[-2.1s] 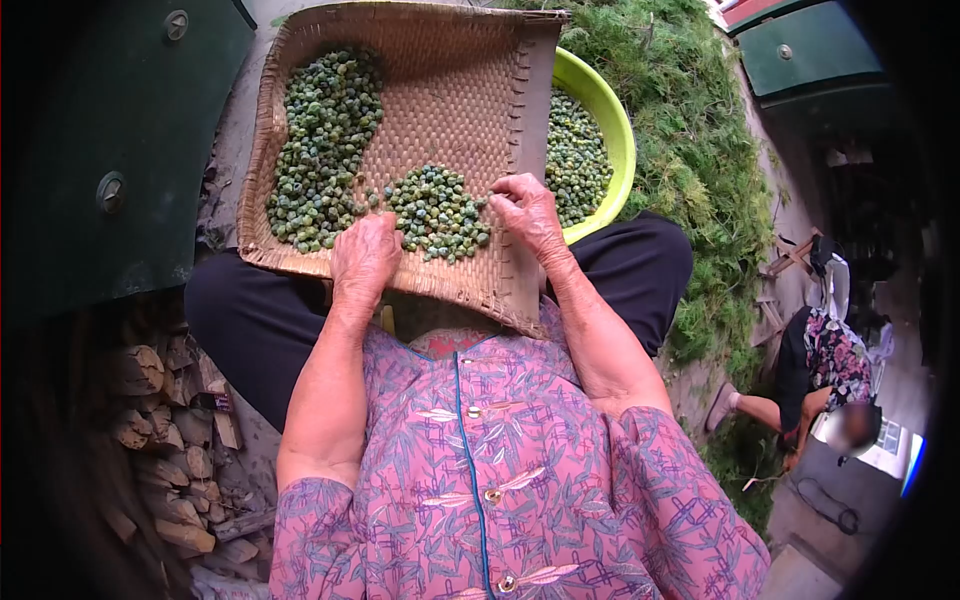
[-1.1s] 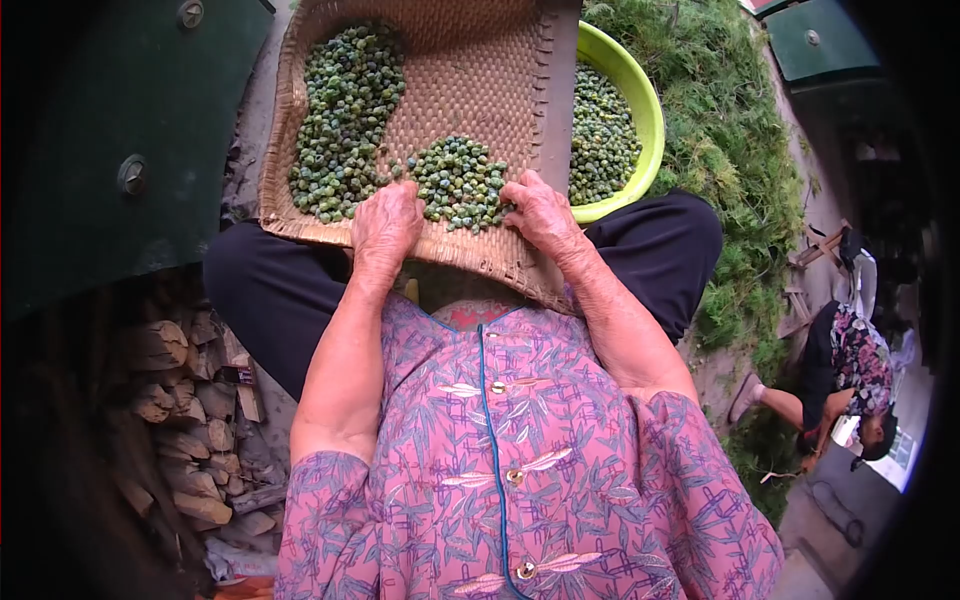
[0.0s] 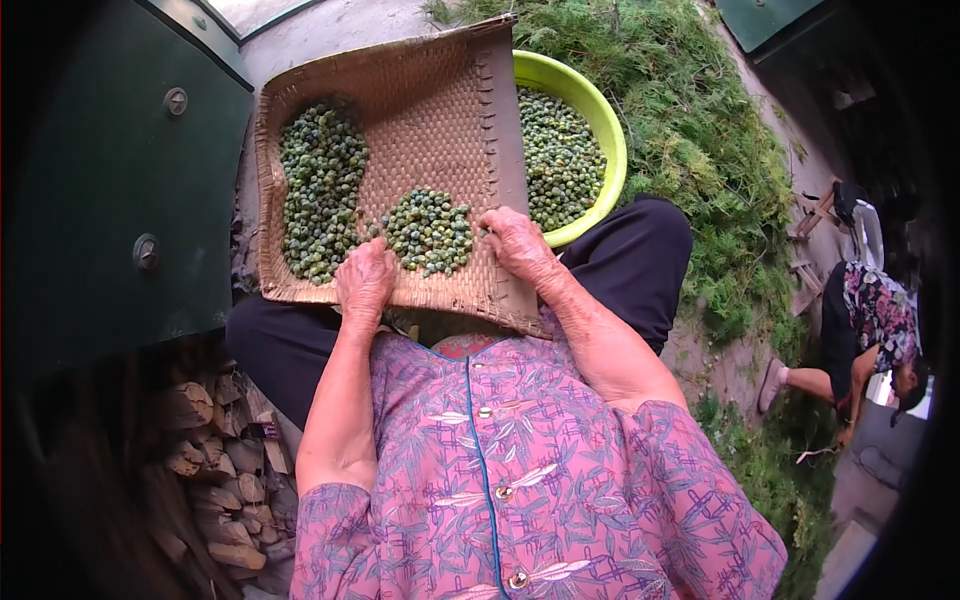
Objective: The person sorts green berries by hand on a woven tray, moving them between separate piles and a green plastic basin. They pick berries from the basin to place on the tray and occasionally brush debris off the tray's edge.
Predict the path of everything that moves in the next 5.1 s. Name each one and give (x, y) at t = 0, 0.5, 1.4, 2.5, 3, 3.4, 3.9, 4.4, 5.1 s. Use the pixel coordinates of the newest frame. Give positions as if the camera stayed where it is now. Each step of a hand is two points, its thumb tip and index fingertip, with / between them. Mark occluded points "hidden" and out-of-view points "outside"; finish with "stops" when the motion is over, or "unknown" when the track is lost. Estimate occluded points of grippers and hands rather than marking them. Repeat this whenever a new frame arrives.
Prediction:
left hand: (387, 252)/(380, 255) (385, 253)/(380, 256) (400, 224)/(399, 223) (422, 221)/(412, 211) (508, 210)/(501, 200) (472, 187)/(470, 177) (447, 187)/(444, 185) (498, 207)/(489, 201) (555, 201)/(558, 187)
right hand: (488, 239)/(485, 224) (563, 165)/(552, 144) (477, 129)/(469, 116) (515, 111)/(507, 100) (530, 99)/(523, 90) (541, 92)/(535, 83) (536, 95)/(531, 84) stops

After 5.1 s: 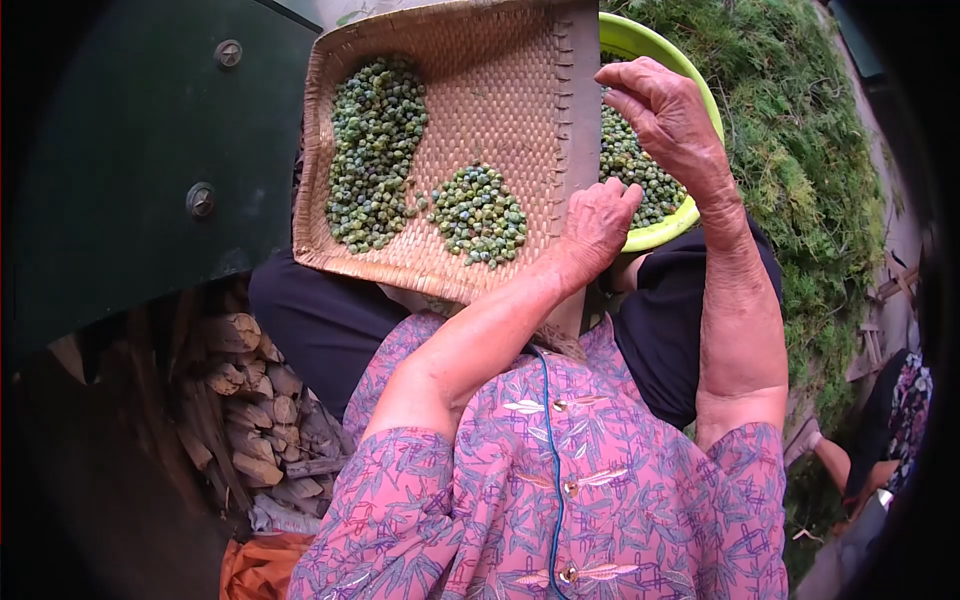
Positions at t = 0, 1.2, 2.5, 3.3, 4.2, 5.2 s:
small pile of green berries: (478, 214) (503, 218) (495, 219) (479, 206) stops
left hand: (625, 212)/(630, 197) (486, 193)/(490, 183) (493, 204)/(495, 194) (516, 210)/(519, 200) (546, 203)/(537, 196) (553, 223)/(553, 212)

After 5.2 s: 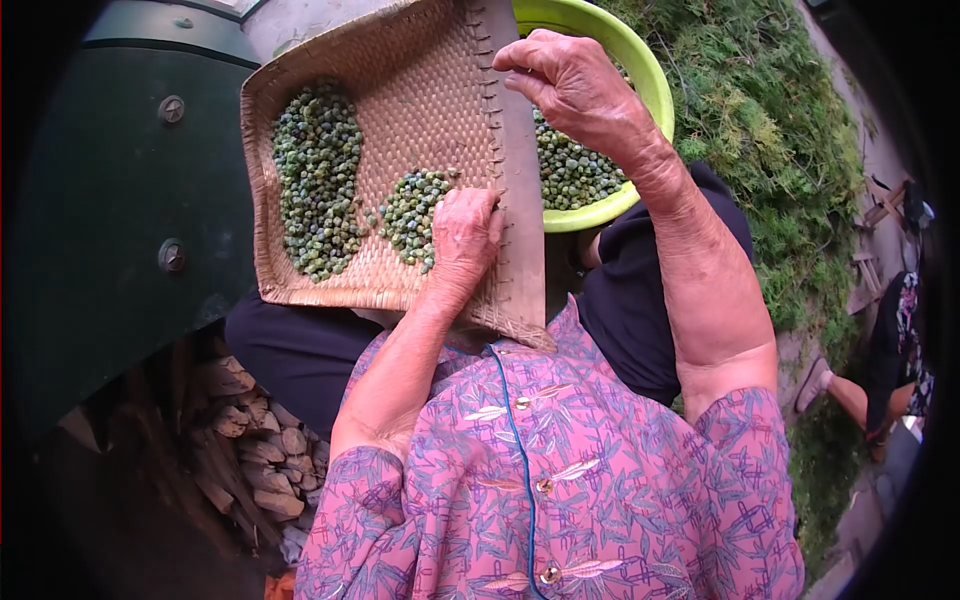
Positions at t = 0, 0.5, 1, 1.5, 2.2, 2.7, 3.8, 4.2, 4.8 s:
left hand: (498, 215)/(496, 204) (455, 176)/(448, 167) (551, 177)/(542, 166) (456, 184)/(449, 176) (471, 203)/(463, 196) (554, 198)/(550, 179) (454, 198)/(451, 191) (460, 197)/(455, 185) (440, 200)/(439, 189)

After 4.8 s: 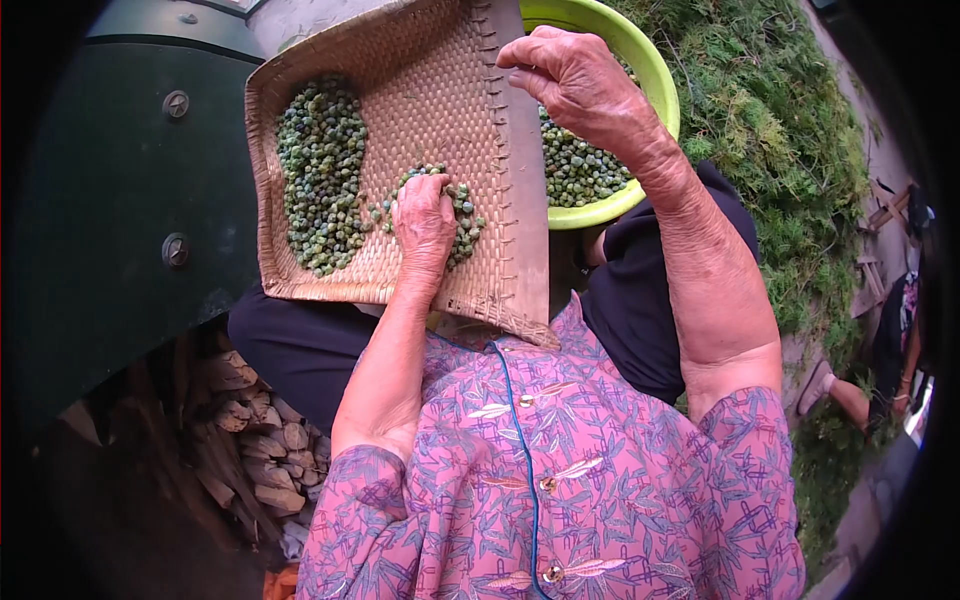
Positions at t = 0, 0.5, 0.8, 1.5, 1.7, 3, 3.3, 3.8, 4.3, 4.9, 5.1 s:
green berry: hidden hidden hidden (459, 185) (525, 177) hidden hidden hidden hidden hidden hidden
left hand: (444, 195)/(444, 185) (447, 193)/(449, 182) (450, 188)/(448, 183) (464, 186)/(454, 179) (527, 184)/(519, 172) (454, 217)/(459, 202) (457, 207)/(454, 203) (509, 203)/(502, 194) (451, 174)/(447, 164) (426, 159)/(424, 160) (404, 159)/(402, 155)

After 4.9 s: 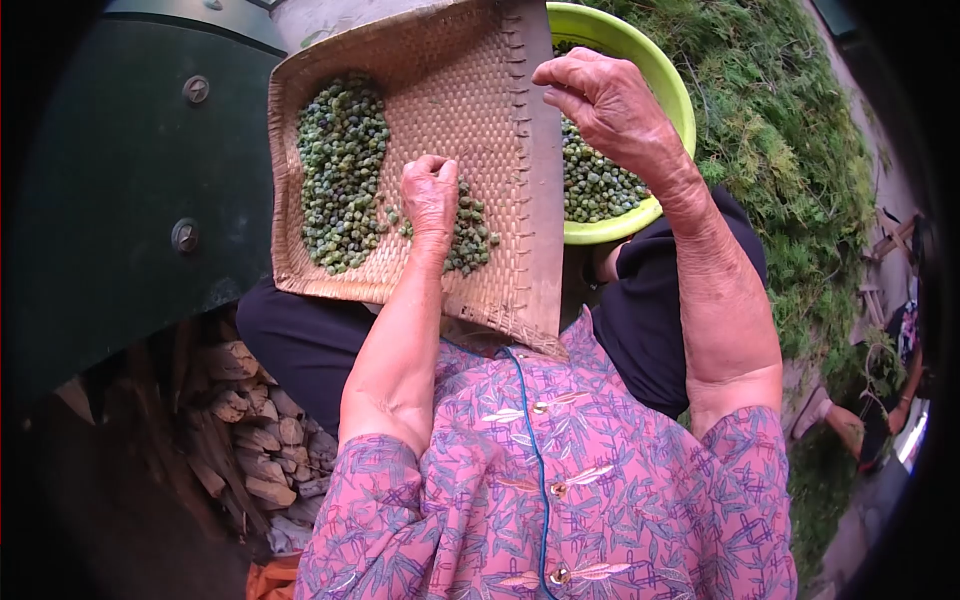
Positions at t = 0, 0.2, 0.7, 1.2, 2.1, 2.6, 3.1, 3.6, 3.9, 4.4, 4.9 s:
small pile of green berries: (454, 229) (454, 229) (452, 229) (455, 225) (455, 224) (456, 228) (444, 223) (444, 227) (444, 227) (454, 229) (432, 220)
left hand: (448, 166)/(446, 166) (426, 163)/(424, 160) (445, 168)/(444, 170) (434, 183)/(435, 172) (436, 166)/(435, 161) (450, 174)/(446, 176) (475, 197)/(472, 195) (594, 196)/(589, 175) (476, 166)/(471, 159) (459, 191)/(461, 176) (510, 210)/(509, 194)

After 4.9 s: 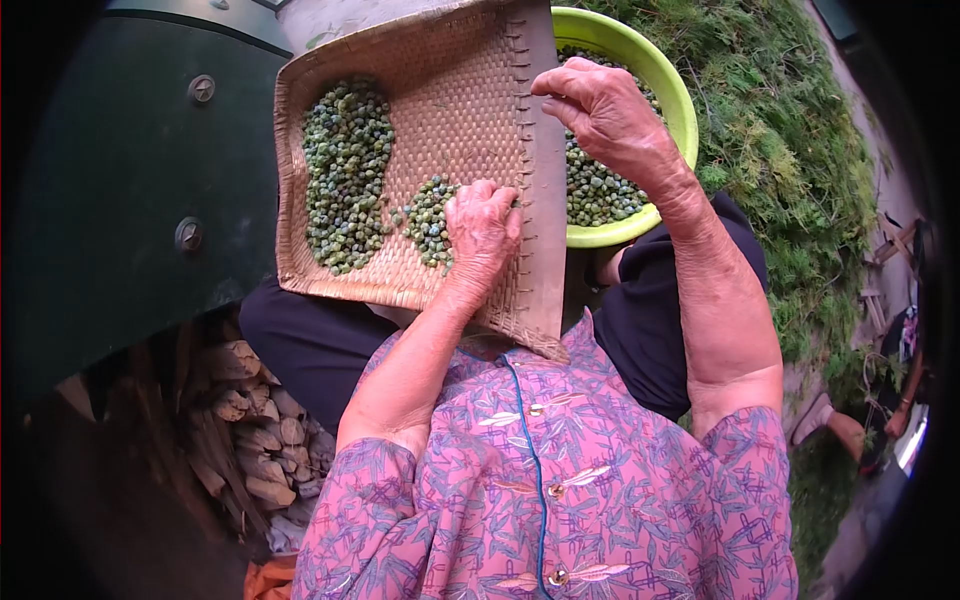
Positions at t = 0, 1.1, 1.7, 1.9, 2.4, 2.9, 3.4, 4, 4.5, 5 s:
small pile of green berries: (437, 222) (459, 229) (450, 223) (439, 223) (439, 223) (451, 228) (448, 222) (448, 229) stops
left hand: (513, 213)/(512, 197) (443, 177)/(438, 174) (490, 196)/(484, 189) (529, 215)/(521, 205) (515, 195)/(514, 183) (472, 201)/(474, 197) (479, 209)/(475, 205) (578, 218)/(578, 206) (464, 223)/(465, 210) (394, 239)/(394, 229)
right hand: (543, 99)/(536, 89) (548, 98)/(543, 83) (546, 103)/(538, 87) (546, 100)/(541, 88) (549, 97)/(544, 87) (549, 96)/(544, 82) (549, 101)/(542, 87) (553, 100)/(546, 90) (560, 110)/(555, 96) (549, 152)/(542, 143)

